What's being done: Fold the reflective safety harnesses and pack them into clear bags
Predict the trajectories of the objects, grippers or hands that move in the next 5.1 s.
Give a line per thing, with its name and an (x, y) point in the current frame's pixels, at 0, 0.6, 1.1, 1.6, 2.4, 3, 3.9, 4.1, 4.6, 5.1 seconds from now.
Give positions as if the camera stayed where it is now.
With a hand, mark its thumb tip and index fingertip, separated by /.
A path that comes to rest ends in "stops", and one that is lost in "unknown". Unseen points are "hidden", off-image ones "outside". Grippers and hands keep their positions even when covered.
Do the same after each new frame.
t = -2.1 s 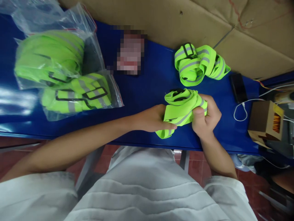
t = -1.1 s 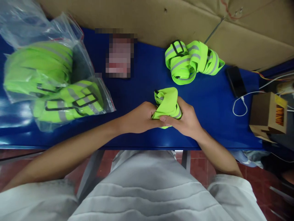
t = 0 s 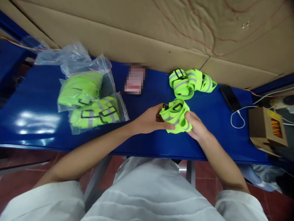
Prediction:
neon green reflective harness: (176, 116) (175, 113) (171, 114) (172, 112) (176, 128) (165, 143) (172, 128) (170, 127) (170, 122) (169, 122)
clear zip bag: (94, 66) (94, 66) (100, 63) (106, 65) (135, 104) (126, 116) (133, 110) (132, 111) (133, 109) (131, 109)
left hand: (176, 129)/(172, 114) (178, 122)/(169, 120) (119, 72)/(102, 49) (116, 72)/(117, 65) (150, 123)/(160, 120) (144, 143)/(163, 124) (159, 137)/(174, 116) (157, 132)/(174, 119) (159, 137)/(175, 116) (153, 125)/(169, 113)
right hand: (185, 112)/(171, 112) (174, 123)/(173, 109) (171, 122)/(172, 111) (170, 121)/(172, 109) (176, 135)/(172, 121) (164, 149)/(162, 138) (173, 122)/(173, 115) (172, 118)/(172, 116) (169, 118)/(170, 110) (169, 114)/(169, 113)

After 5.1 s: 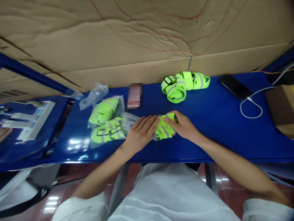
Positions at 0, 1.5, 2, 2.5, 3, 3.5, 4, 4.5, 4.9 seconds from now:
neon green reflective harness: (165, 126) (164, 124) (157, 126) (158, 130) (139, 128) (149, 129) (159, 137) (162, 130) (162, 129)
clear zip bag: (130, 122) (132, 125) (129, 124) (131, 124) (136, 129) (153, 127) (159, 134) (162, 128) (162, 128)
left hand: (153, 132)/(162, 118) (165, 129)/(162, 117) (169, 135)/(161, 115) (163, 135)/(169, 112) (170, 132)/(186, 121) (160, 125)/(161, 108) (148, 111)/(156, 109) (153, 114)/(157, 113) (153, 113)/(155, 115)
right hand: (162, 119)/(166, 118) (160, 130)/(163, 117) (164, 129)/(158, 122) (162, 133)/(159, 123) (159, 154)/(156, 145) (166, 142)/(165, 113) (165, 121)/(171, 121) (170, 110)/(175, 114) (171, 109)/(174, 112)

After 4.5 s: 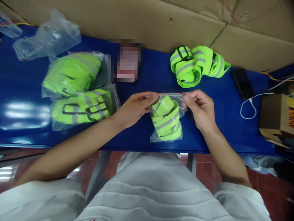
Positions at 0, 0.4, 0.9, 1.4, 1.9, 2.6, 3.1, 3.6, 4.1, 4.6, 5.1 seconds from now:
neon green reflective harness: (166, 118) (167, 118) (166, 119) (165, 122) (166, 124) (167, 127) (166, 127) (166, 129) (167, 134) (168, 133) (168, 138)
clear zip bag: (167, 117) (167, 116) (166, 118) (166, 120) (167, 122) (167, 125) (167, 125) (167, 127) (167, 131) (168, 131) (169, 135)
left hand: (161, 96)/(163, 97) (161, 96)/(160, 99) (161, 97)/(160, 101) (162, 99)/(160, 102) (166, 105)/(164, 103) (166, 109)/(164, 107) (167, 107)/(163, 108) (168, 109)/(163, 110) (168, 115)/(165, 115) (168, 114)/(166, 115) (169, 119)/(167, 119)
right hand: (184, 96)/(186, 102) (186, 95)/(185, 99) (183, 97)/(184, 101) (181, 99)/(182, 103) (180, 103)/(182, 106) (176, 106)/(178, 108) (174, 108)/(174, 106) (172, 111)/(175, 112) (169, 117)/(170, 117) (172, 113)/(172, 115) (169, 118)/(169, 118)

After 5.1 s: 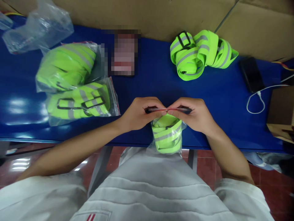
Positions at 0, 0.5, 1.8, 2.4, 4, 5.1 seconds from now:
neon green reflective harness: (167, 133) (168, 126) (168, 132) (168, 131) hidden (68, 82)
clear zip bag: (168, 131) (169, 123) (168, 130) (168, 127) hidden (70, 83)
clear zip bag: (40, 28) (40, 28) (40, 28) (40, 28) hidden (10, 3)
left hand: (168, 113)/(166, 114) (164, 102)/(161, 103) (168, 109)/(165, 111) (166, 105)/(167, 107) unknown
right hand: (168, 112)/(168, 112) (173, 105)/(172, 104) (171, 109)/(171, 111) (174, 109)/(176, 111) (175, 114)/(172, 113) (169, 117)/(165, 117)

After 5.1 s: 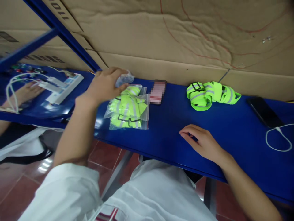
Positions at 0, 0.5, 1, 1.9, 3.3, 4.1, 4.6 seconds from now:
clear zip bag: (124, 79) (119, 59) (184, 109) (181, 125) (166, 111) (157, 111) (157, 111)
neon green reflective harness: (203, 96) (203, 96) (203, 96) (203, 96) (204, 94) (211, 102) (210, 114)
left hand: (131, 86)/(127, 74) (121, 64)/(124, 63) (158, 119)/(157, 104) (178, 147)/(177, 134) (163, 133)/(184, 134) (188, 121)/(187, 90) (177, 126)/(189, 118)
right hand: (183, 135)/(180, 135) (182, 135)/(178, 134) (197, 125)/(196, 128) (179, 140)/(177, 139) (201, 108)/(207, 91) (224, 85)/(226, 71) (248, 131)/(240, 113)

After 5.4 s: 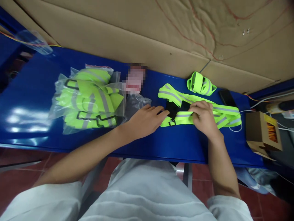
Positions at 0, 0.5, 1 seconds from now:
left hand: (160, 118)/(167, 115) (164, 122)/(171, 119) (167, 121)/(173, 117)
right hand: (194, 112)/(186, 114) (171, 126)/(171, 115) (174, 131)/(176, 118)

